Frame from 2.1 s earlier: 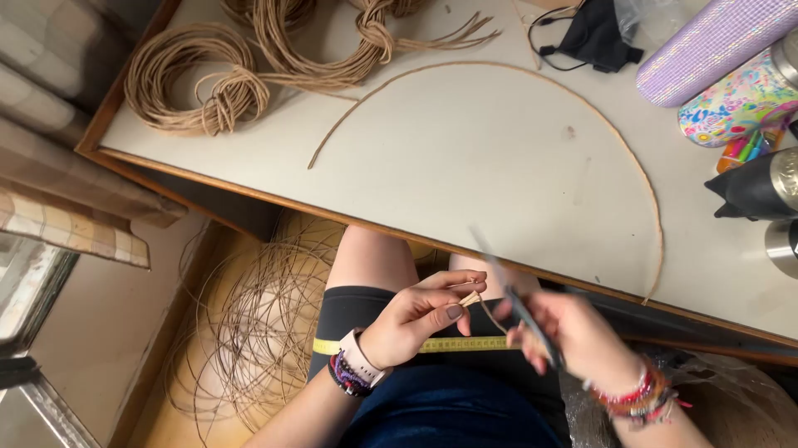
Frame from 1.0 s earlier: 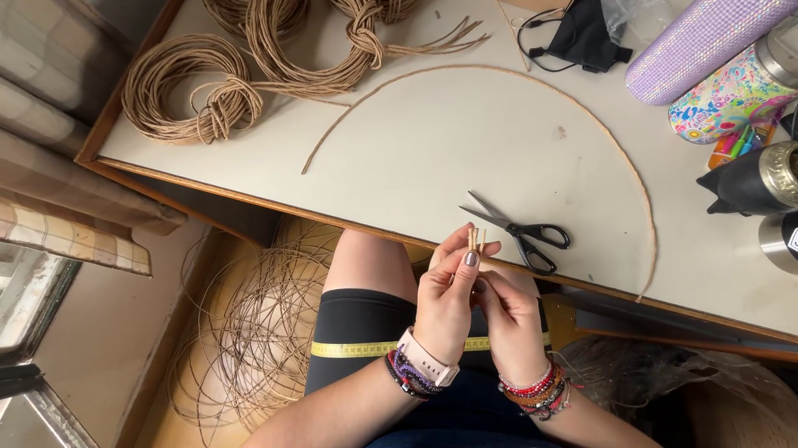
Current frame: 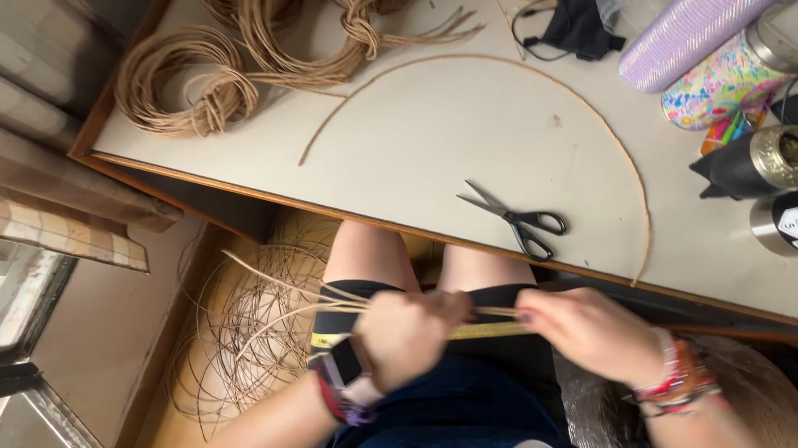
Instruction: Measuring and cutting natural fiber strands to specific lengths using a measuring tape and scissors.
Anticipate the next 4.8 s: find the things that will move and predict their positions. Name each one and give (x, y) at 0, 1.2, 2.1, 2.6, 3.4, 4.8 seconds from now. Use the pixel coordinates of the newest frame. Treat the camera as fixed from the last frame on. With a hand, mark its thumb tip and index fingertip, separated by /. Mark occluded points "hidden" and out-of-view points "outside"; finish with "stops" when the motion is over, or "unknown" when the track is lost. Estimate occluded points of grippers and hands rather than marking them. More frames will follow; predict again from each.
bunch of tan fiber strands: (480, 311) (484, 306) (465, 309) (469, 286) (486, 323) (465, 305)
left hand: (450, 319)/(458, 315) (444, 301)/(441, 317) (404, 267)/(395, 257) (356, 296)/(349, 299) (477, 328)/(459, 325) (409, 315)/(396, 285)
right hand: (525, 319)/(532, 327) (550, 312)/(547, 313) (569, 329)/(591, 337) (619, 329)/(622, 332) (534, 328)/(553, 332) (565, 325)/(565, 324)

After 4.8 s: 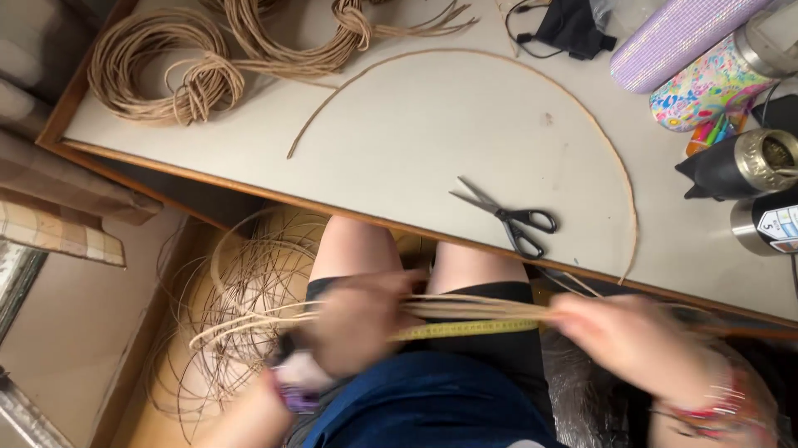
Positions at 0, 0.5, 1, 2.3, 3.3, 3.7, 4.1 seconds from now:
black-handled scissors: (501, 214) (501, 214) (501, 214) (503, 216) (475, 303) (511, 251) (514, 211)
bunch of tan fiber strands: (461, 307) (461, 306) (449, 302) (455, 287) (448, 299) (431, 274) (431, 269)
left hand: (405, 318)/(391, 287) (425, 328)/(422, 288) (391, 319)/(379, 301) (452, 295)/(447, 319) (446, 308)/(442, 324) (431, 286)/(434, 315) (432, 281)/(434, 312)
right hand: (560, 328)/(560, 327) (555, 318)/(567, 328) (550, 318)/(555, 321) (531, 246)/(528, 209) (474, 334)/(467, 335) (520, 279)/(520, 259) (497, 273)/(485, 257)

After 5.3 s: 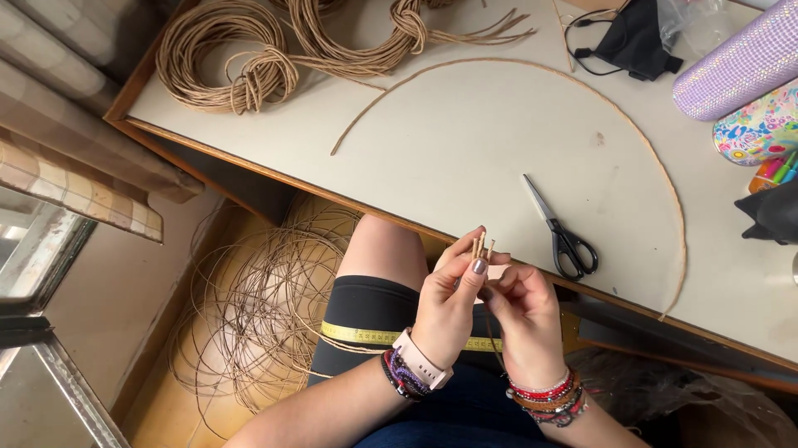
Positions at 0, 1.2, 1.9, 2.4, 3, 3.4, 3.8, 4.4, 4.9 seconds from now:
bunch of tan fiber strands: (481, 255) (416, 314) (509, 347) (496, 349) (409, 321) (500, 285) (499, 293) (501, 292) (509, 312)
left hand: (484, 264)/(507, 267) (505, 333)/(501, 326) (499, 350)/(478, 349) (508, 365)/(492, 302) (514, 363)/(501, 307) (379, 273)/(373, 273) (411, 291)/(405, 309) (413, 294)/(399, 296) (437, 305)/(421, 314)
right hand: (487, 287)/(500, 285) (531, 344)/(546, 360) (551, 357)/(564, 364) (526, 350)/(542, 357) (532, 355)/(550, 359) (623, 337)/(637, 345) (600, 324)/(610, 332) (609, 351)/(624, 357) (605, 348)/(605, 351)

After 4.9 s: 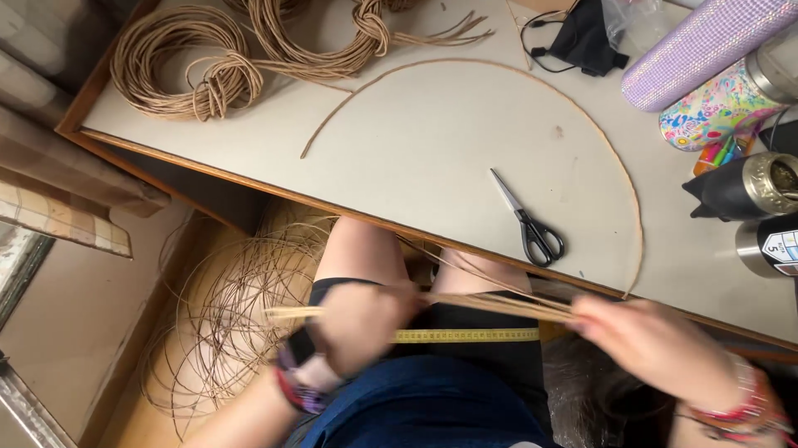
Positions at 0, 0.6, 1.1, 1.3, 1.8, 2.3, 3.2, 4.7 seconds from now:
bunch of tan fiber strands: (486, 302) (473, 297) (467, 314) (447, 319) (462, 323) (463, 321) (387, 268) (380, 343)
single tan fiber strand: hidden hidden hidden hidden hidden (482, 270) (428, 274) (387, 302)
left hand: (417, 301)/(402, 312) (386, 307)/(370, 254) (384, 302)/(386, 301) (419, 312)/(418, 310) (440, 319)/(451, 310) (424, 313)/(423, 307) (337, 273)/(387, 276) (390, 357)/(378, 338)
right hand: (578, 329)/(578, 332) (622, 318)/(632, 333) (574, 325)/(550, 310) (480, 327)/(469, 312) (488, 315)/(479, 318) (509, 289)/(503, 287) (433, 279)/(421, 288) (425, 308)/(421, 314)

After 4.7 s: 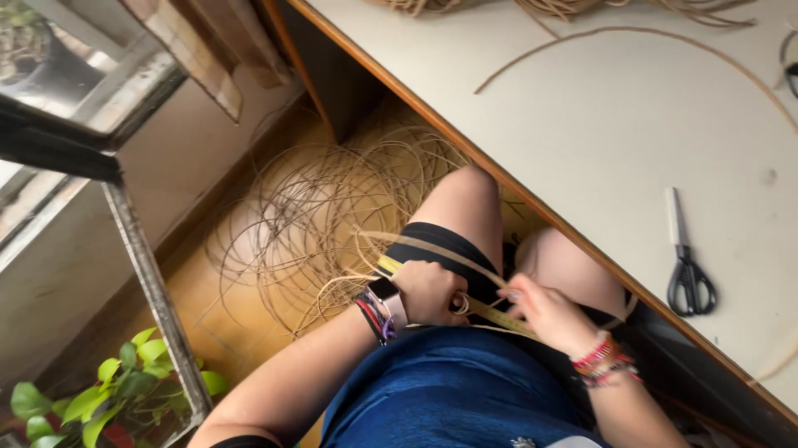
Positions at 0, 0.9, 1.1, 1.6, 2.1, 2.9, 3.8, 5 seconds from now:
black-handled scissors: (683, 254) (683, 254) (683, 254) (683, 254) (683, 254) (658, 258) (603, 321) (732, 304)
bunch of tan fiber strands: (456, 302) (368, 166) (316, 150) (329, 210) hidden hidden hidden hidden
single tan fiber strand: (480, 268) (472, 254) (453, 237) (392, 191) (502, 258) (574, 251) (582, 321) (637, 273)
left hand: (465, 320)/(456, 296) (374, 162)/(385, 160) (318, 139)/(323, 137) (344, 212)/(307, 174) (384, 154)/(396, 162) (574, 268)/(578, 221) (573, 337)/(616, 280) (630, 289)/(626, 310)
right hand: (519, 290)/(509, 293) (512, 263)/(506, 266) (486, 259)/(479, 255) (423, 204)/(420, 201) (593, 297)/(592, 302) (658, 302)/(681, 261) (613, 373)/(589, 330) (687, 323)/(684, 312)

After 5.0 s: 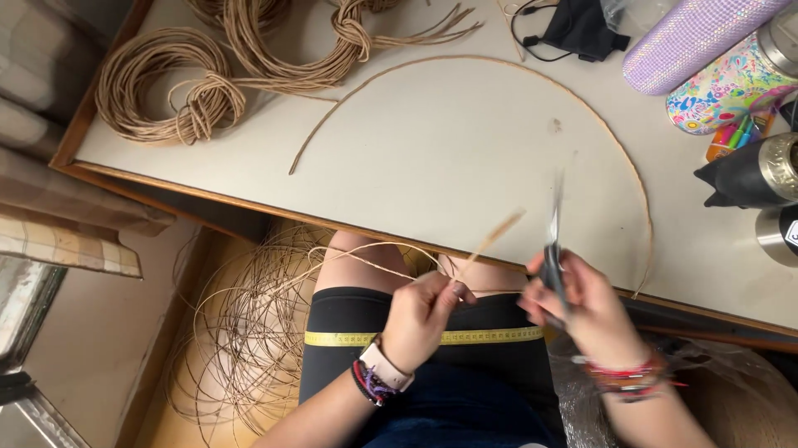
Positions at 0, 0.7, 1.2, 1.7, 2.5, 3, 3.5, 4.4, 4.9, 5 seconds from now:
black-handled scissors: (551, 255) (538, 246) (518, 174) stops
single tan fiber strand: (464, 268) (457, 272) (419, 265) (422, 274) (451, 302) (471, 317) (462, 337) (472, 308) (465, 304) (458, 313)
left hand: (462, 285)/(473, 303) (468, 278)/(467, 292) (423, 280)/(441, 285) (403, 297)/(451, 315) (382, 295)/(365, 300) (438, 318)/(432, 316) (458, 331)/(448, 328) (418, 307)/(413, 308) (393, 303)/(387, 306) (425, 312)/(419, 315)
right hand: (532, 287)/(529, 278) (526, 285)/(531, 264) (518, 318)/(500, 298) (510, 299)/(506, 295) (564, 323)/(560, 323) (545, 349)/(537, 343) (489, 350)/(482, 331) (544, 325)/(536, 328) (581, 321)/(575, 324) (529, 332)/(515, 314)

